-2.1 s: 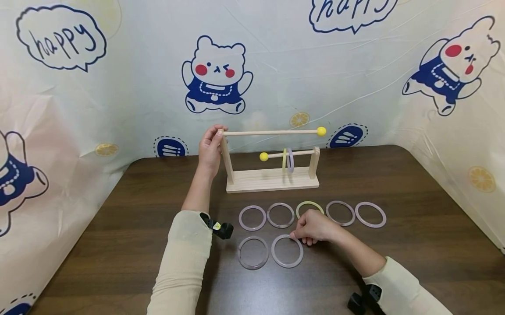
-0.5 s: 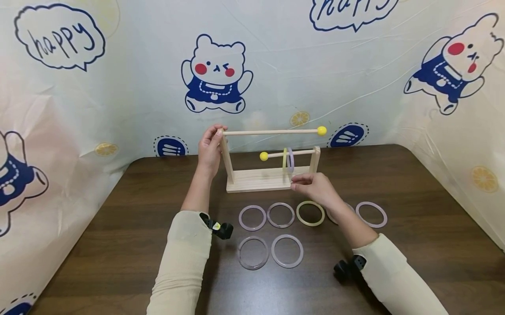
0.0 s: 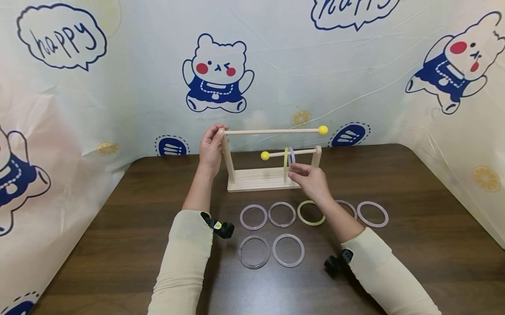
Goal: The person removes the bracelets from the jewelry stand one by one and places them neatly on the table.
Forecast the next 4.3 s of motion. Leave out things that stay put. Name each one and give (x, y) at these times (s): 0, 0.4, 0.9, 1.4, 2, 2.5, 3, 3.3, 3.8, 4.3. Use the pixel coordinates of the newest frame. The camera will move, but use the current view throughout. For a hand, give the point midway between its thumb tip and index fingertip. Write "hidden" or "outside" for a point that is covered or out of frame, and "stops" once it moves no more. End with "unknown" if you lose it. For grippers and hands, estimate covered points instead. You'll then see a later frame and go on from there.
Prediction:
yellow bracelet: (286, 159) (286, 159) (284, 160) (283, 160) (282, 160) (279, 162) (275, 162) (274, 161) (270, 160) (266, 162)
right hand: (283, 169) (281, 166) (280, 163) (278, 164) (277, 162) (274, 164) (271, 164) (268, 163) (264, 162) (260, 163)

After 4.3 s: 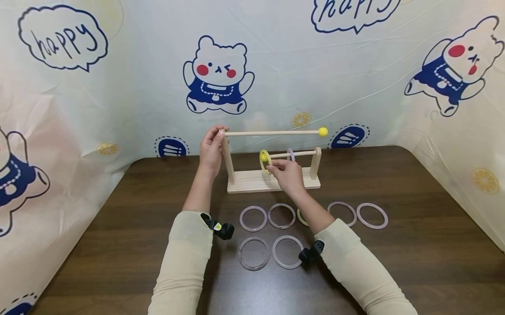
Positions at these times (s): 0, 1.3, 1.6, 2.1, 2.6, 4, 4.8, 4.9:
yellow bracelet: (266, 163) (270, 161) (275, 157) (280, 158) (283, 164) (292, 179) (295, 190) (296, 191)
right hand: (260, 164) (269, 163) (275, 159) (282, 160) (287, 163) (297, 177) (299, 184) (300, 185)

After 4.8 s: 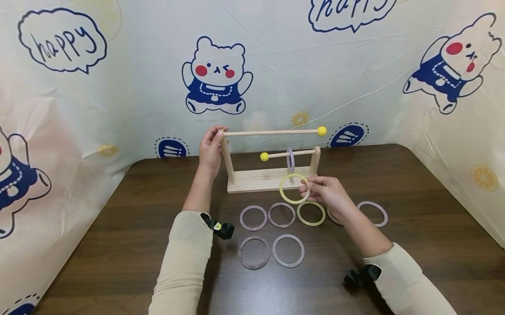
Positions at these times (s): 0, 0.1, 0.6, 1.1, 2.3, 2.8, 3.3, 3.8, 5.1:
yellow bracelet: (294, 189) (295, 190) (296, 198) (300, 203) (315, 209) (322, 221) (323, 230) (323, 237) (325, 248)
right hand: (298, 183) (299, 184) (298, 192) (301, 197) (316, 200) (320, 211) (321, 222) (322, 227) (324, 235)

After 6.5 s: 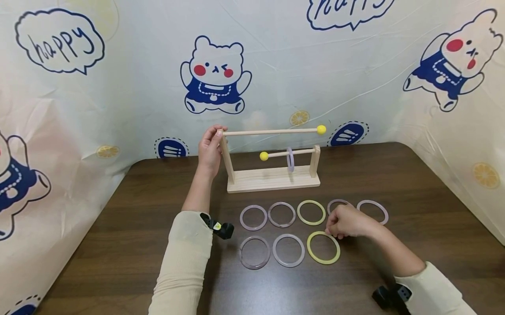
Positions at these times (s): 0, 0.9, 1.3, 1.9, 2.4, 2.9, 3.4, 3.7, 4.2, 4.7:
right hand: (322, 233) (316, 228) (309, 215) (300, 193) (295, 181) (291, 176) (291, 173) (291, 172) (288, 169) (284, 166)

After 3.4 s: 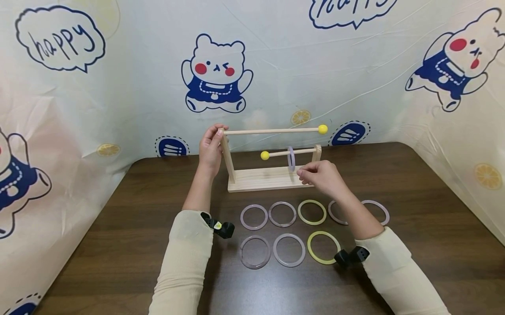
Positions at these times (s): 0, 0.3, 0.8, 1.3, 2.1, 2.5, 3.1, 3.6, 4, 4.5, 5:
lavender bracelet: (291, 158) (291, 158) (291, 158) (292, 159) (290, 160) (287, 161) (285, 160) (285, 159) (284, 160) (283, 158) (280, 160)
right hand: (292, 173) (292, 171) (289, 169) (285, 165) (276, 167) (271, 167) (274, 166) (280, 162) (281, 162) (279, 160) (276, 161)

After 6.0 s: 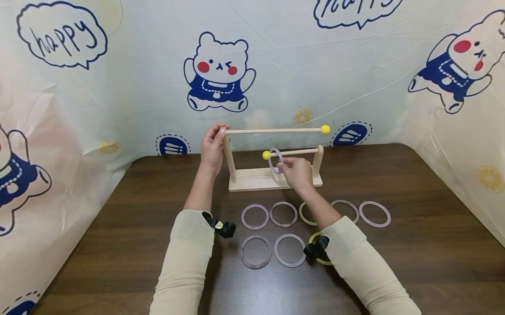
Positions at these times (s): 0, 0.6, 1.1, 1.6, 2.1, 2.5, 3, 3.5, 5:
lavender bracelet: (276, 161) (270, 160) (269, 165) (272, 166) (277, 177) (284, 180) (294, 189) (297, 193) (311, 207)
right hand: (271, 162) (268, 161) (270, 162) (274, 159) (278, 166) (284, 170) (292, 178) (295, 181) (306, 194)

